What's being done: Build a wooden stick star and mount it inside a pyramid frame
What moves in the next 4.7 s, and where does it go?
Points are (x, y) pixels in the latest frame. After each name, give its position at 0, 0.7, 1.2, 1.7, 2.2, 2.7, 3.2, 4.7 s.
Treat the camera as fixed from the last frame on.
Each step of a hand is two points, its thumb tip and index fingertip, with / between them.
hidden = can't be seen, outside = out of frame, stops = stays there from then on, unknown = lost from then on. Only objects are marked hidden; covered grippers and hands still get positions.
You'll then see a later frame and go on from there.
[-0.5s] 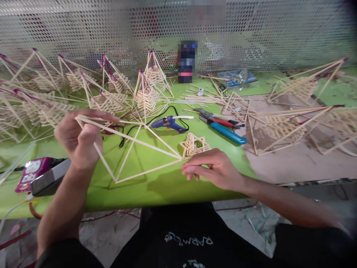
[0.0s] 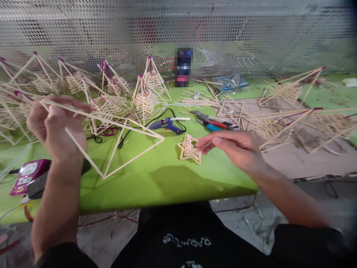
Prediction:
wooden stick pyramid frame: (109, 138) (119, 148) (126, 152) (128, 152) (129, 151) (129, 152) (134, 155) (153, 157)
layered wooden stick star: (190, 149) (190, 149) (190, 149) (190, 149) (190, 149) (190, 149) (192, 148) (182, 150)
left hand: (56, 110)/(61, 107) (72, 119)/(79, 114) (87, 126)/(94, 118) (94, 127)/(101, 119) (96, 127)/(104, 119) (95, 127)/(101, 120) (116, 133)/(120, 127) (155, 158)/(158, 164)
right hand: (212, 140)/(201, 140) (205, 116)/(200, 110) (207, 120)/(194, 111) (202, 134)/(198, 135) (210, 124)/(196, 118) (202, 137)/(195, 133) (196, 163)/(189, 133) (185, 171)/(190, 132)

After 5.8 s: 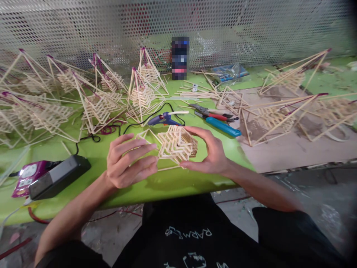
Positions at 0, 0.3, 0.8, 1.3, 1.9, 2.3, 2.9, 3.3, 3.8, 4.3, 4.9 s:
wooden stick pyramid frame: (152, 152) (152, 152) (152, 152) (152, 152) (152, 152) (152, 152) (156, 154) (160, 154) (172, 156) (174, 157) (175, 157)
layered wooden stick star: (177, 144) (180, 144) (183, 142) (183, 144) (185, 146) (192, 139) (180, 150) (173, 157) (165, 157) (167, 158) (169, 157)
left hand: (155, 158)/(158, 161) (157, 156)/(154, 150) (161, 156)/(153, 134) (162, 159)/(155, 135) (162, 163)/(154, 137) (137, 154)/(145, 129) (159, 156)/(150, 131) (146, 137)/(150, 132) (152, 146)/(154, 145) (152, 148)/(154, 146) (153, 150)/(154, 149)
right hand: (180, 165)/(184, 127) (182, 165)/(190, 126) (184, 170)/(207, 125) (186, 170)/(219, 133) (192, 170)/(214, 115) (208, 145)/(193, 116) unknown

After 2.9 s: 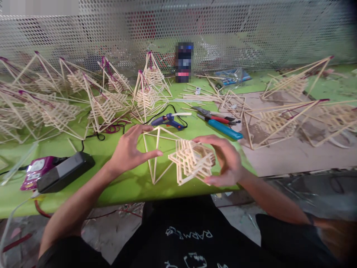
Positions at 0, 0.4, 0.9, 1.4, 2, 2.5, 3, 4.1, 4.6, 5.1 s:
wooden stick pyramid frame: (160, 152) (163, 153) (174, 155) (176, 157) (177, 156) (178, 157) (178, 158) (179, 157) (174, 158) (174, 158)
layered wooden stick star: (182, 150) (176, 156) (168, 156) (169, 158) (172, 156) stops
left hand: (163, 155)/(154, 131) (150, 137)/(154, 132) (155, 145)/(157, 144) (155, 148)/(157, 146) (156, 149)/(157, 148) (156, 150)/(156, 148) (156, 150)/(156, 148) (156, 150)/(157, 149) (132, 135)/(133, 135) (127, 123)/(130, 122)

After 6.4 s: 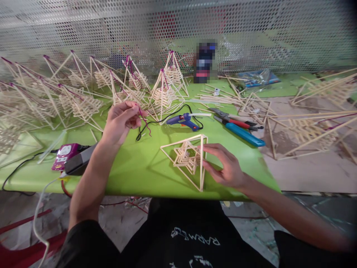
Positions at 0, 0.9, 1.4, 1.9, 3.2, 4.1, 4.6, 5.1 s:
short purple string: (144, 121) (161, 151) (158, 168) stops
long purple string: hidden hidden (129, 125) hidden hidden (184, 162) (151, 137) (151, 137)
left hand: (140, 108)/(136, 110) (159, 151)/(162, 150) (141, 144)/(144, 140) (143, 117)/(145, 121) unknown
right hand: (203, 162)/(201, 149) (206, 158)/(207, 154) (213, 165)/(207, 161) (211, 166)/(204, 165) (213, 162)/(208, 158) (197, 170)/(193, 166) (184, 227)/(176, 213) (185, 223)/(171, 214)

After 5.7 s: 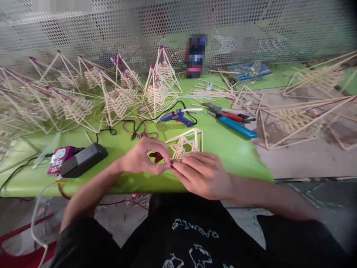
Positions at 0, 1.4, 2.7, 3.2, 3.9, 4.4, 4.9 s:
short purple string: (170, 164) (183, 157) (192, 150) (191, 147) (205, 158) (210, 154) (217, 151)
left hand: (169, 166)/(169, 165) (186, 157)/(187, 161) (183, 158)/(182, 160) (179, 150)/(178, 153) (187, 150)/(191, 153) (204, 145)/(202, 136) (196, 137)/(196, 136)
right hand: (174, 168)/(174, 165) (186, 143)/(184, 146) (205, 146)/(207, 148) (210, 146)/(211, 145) (206, 158)/(204, 160) (208, 152)/(210, 154) (212, 147)/(208, 147)

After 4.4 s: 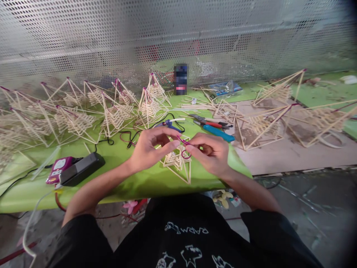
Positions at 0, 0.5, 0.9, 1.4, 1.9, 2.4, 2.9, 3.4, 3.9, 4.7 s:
short purple string: (185, 148) (188, 146) (186, 144) (184, 152) (182, 153) (183, 153) (183, 153) (183, 151) (180, 154) (181, 156)
left hand: (181, 143)/(181, 137) (175, 137)/(175, 137) (180, 141)/(180, 139) (184, 148)/(184, 146) (183, 148)/(182, 149) (184, 150)/(183, 149) (186, 151)/(184, 149) (187, 153)/(185, 147) (186, 149)/(183, 149) (184, 152)/(183, 152)
right hand: (185, 148)/(188, 151) (188, 145)/(186, 145) (191, 144)/(190, 149) (185, 151)/(186, 155) (186, 147)/(185, 147) (187, 147)/(185, 147) (186, 147)/(182, 147) (187, 147)/(186, 147) (188, 147)/(188, 143) (185, 151)/(185, 147)

